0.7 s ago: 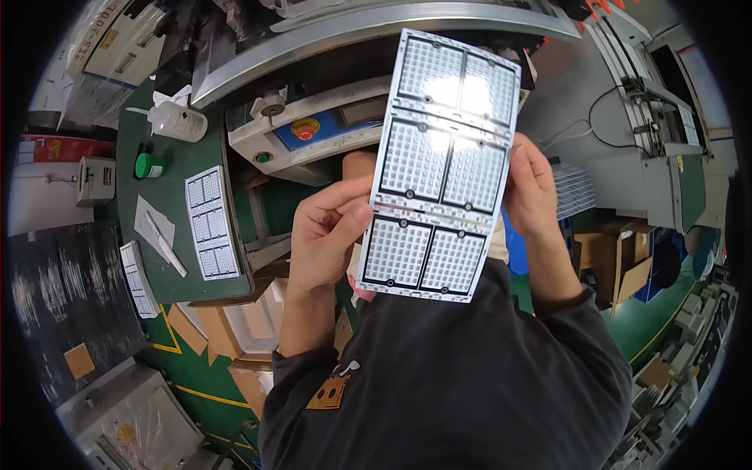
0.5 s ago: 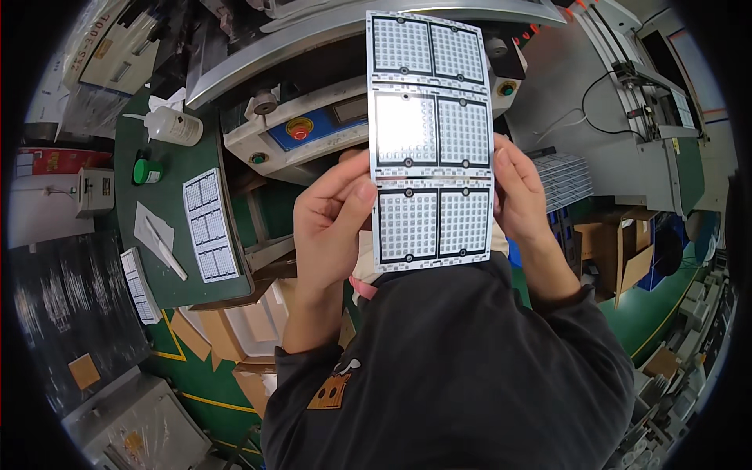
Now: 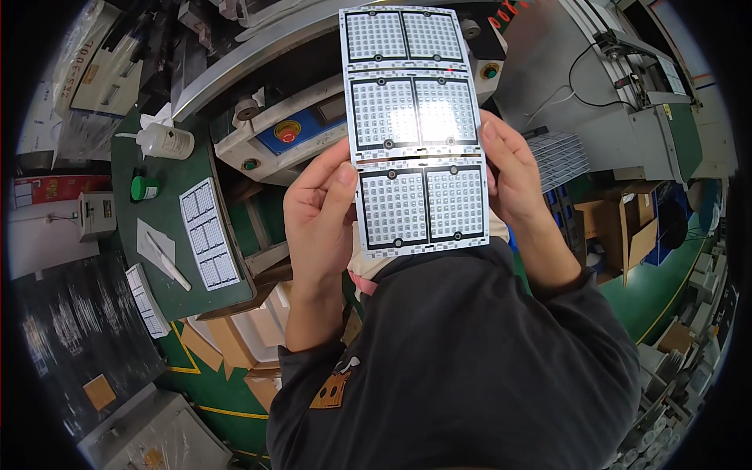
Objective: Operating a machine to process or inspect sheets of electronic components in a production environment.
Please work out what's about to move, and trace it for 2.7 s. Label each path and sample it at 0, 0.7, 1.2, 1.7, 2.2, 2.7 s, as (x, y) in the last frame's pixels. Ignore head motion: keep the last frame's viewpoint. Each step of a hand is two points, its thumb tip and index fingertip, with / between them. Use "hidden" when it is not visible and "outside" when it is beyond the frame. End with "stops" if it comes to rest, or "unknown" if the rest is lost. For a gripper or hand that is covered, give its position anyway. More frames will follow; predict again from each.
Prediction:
white circuit board panel with six black-framed grids: (415, 120) (428, 128) (564, 165) (562, 195) (559, 182) (566, 161)
left hand: (347, 167)/(356, 134) (351, 198)/(359, 157) (428, 168)/(440, 152) (455, 166)/(460, 153) (480, 179)/(479, 168) (379, 180)/(382, 171)
right hand: (487, 123)/(448, 114) (502, 154)/(461, 139) (579, 191)/(565, 189) (563, 201)/(555, 206) (555, 182)/(546, 187) (527, 165)/(521, 163)

